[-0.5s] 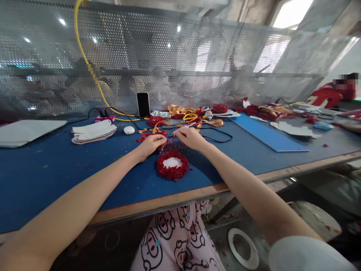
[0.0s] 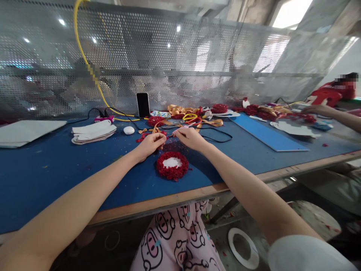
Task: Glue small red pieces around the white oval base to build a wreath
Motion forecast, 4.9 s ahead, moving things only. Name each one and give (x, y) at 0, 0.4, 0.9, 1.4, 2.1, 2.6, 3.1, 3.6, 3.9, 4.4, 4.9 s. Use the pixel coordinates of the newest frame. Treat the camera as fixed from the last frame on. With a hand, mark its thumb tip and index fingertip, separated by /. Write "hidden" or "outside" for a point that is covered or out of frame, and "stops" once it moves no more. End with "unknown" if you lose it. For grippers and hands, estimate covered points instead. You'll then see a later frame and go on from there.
right hand: (175, 133)/(175, 139) (169, 138)/(168, 139) (169, 141)/(167, 139) (169, 141)/(168, 140) (171, 143)/(169, 143) (172, 136)/(171, 136) (185, 135)/(188, 134) (182, 131)/(187, 129) stops

